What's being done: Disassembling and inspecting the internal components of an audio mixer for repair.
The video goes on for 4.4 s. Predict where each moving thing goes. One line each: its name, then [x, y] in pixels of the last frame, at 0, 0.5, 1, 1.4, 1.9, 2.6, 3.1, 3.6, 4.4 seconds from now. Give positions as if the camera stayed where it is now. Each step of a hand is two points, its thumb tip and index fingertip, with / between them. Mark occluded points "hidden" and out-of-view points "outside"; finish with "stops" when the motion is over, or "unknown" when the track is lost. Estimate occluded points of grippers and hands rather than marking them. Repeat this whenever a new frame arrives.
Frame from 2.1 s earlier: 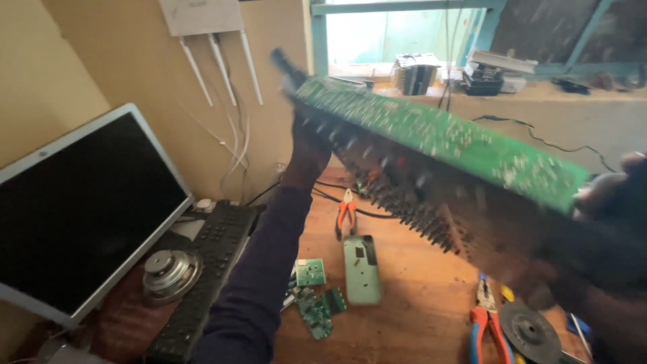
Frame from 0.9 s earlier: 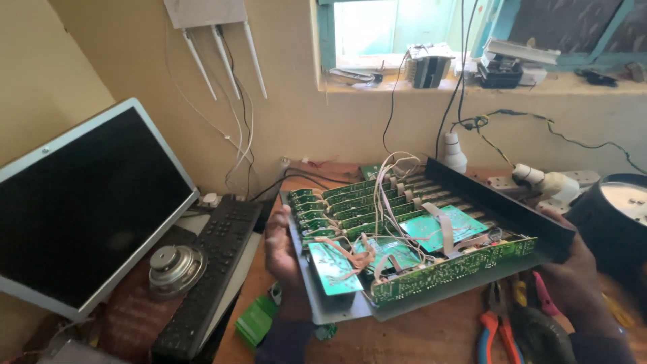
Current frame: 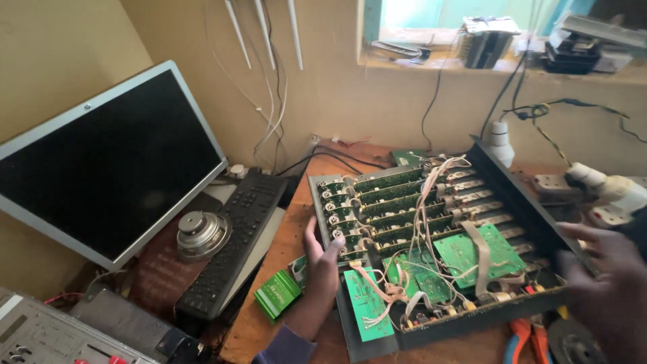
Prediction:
left hand: [339, 238]/[316, 218] [370, 237]/[372, 245] [369, 241]/[374, 244] [374, 239]/[371, 245] [376, 246]/[372, 245] [377, 238]/[371, 237] [373, 242]/[369, 245] [362, 255]/[369, 252] [375, 236]/[369, 246]
right hand: [561, 255]/[558, 227] [391, 252]/[386, 241] [389, 248]/[389, 244] [391, 248]/[388, 245] [390, 248]/[389, 245] [390, 249]/[388, 245] stops

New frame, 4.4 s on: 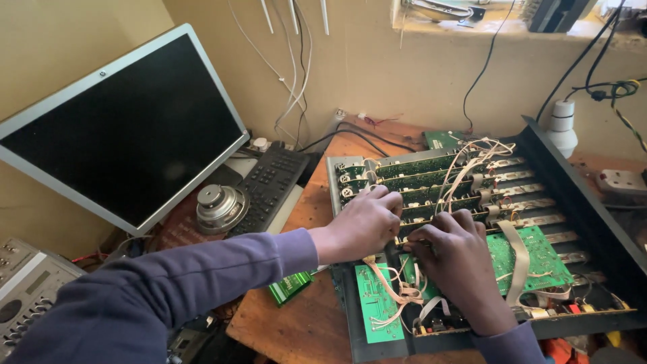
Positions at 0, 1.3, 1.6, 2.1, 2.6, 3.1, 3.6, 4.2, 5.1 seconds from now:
left hand: [397, 227]/[390, 238] [398, 245]/[391, 245] [400, 250]/[388, 247] [395, 247]/[389, 240] [394, 246]/[396, 238] [398, 240]/[395, 242] [389, 234]/[389, 238] [398, 236]/[395, 239] [386, 215]/[383, 210]
right hand: [409, 247]/[412, 243] [416, 243]/[413, 242] [415, 243]/[414, 242] [414, 243]/[414, 241] [415, 243]/[414, 242] [408, 246]/[414, 241] [406, 247]/[415, 241] [416, 247]/[414, 243] [400, 233]/[400, 227]

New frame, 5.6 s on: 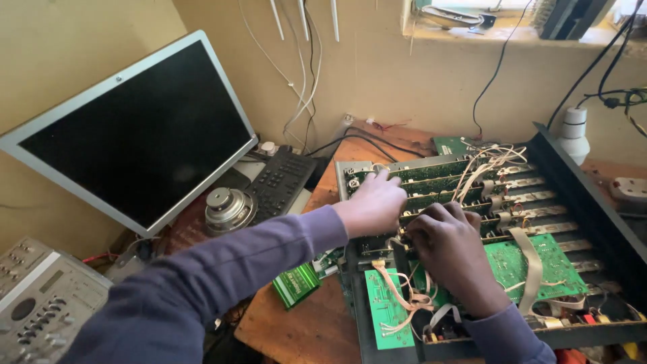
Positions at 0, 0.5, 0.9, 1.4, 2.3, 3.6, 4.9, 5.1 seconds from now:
left hand: [395, 218]/[394, 215] [398, 225]/[393, 220] [398, 229]/[392, 226] [397, 223]/[393, 220] [398, 225]/[401, 221] [413, 221]/[405, 224] [412, 224]/[400, 218] [411, 228]/[400, 220]

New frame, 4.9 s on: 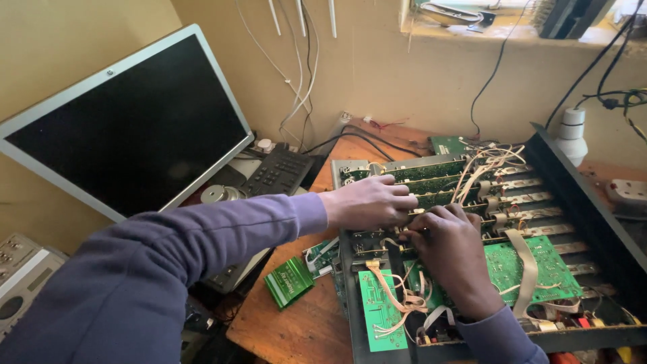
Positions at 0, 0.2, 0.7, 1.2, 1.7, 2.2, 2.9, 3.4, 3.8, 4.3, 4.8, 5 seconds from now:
left hand: [408, 225]/[396, 218] [407, 229]/[396, 220] [395, 227]/[393, 226] [401, 224]/[391, 220] [397, 224]/[390, 226] [391, 222]/[386, 228] [393, 240]/[388, 233] [400, 238]/[389, 233] [402, 236]/[389, 229] [400, 207]/[393, 205] [392, 218]/[386, 217] [392, 221]/[385, 215]
right hand: [404, 238]/[413, 232] [405, 237]/[414, 232] [404, 237]/[413, 231] [404, 237]/[411, 231] [403, 236]/[411, 232] [400, 238]/[411, 233] [404, 238]/[411, 231] [406, 236]/[412, 231] [408, 235]/[410, 233] [409, 225]/[417, 213] [404, 207]/[401, 202] [410, 212]/[405, 209]

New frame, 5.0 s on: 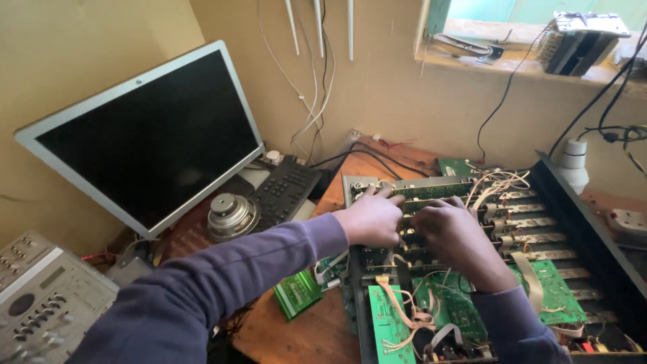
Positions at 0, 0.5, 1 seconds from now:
right hand: [419, 232]/[414, 228] [416, 237]/[412, 234] [402, 239]/[401, 231]

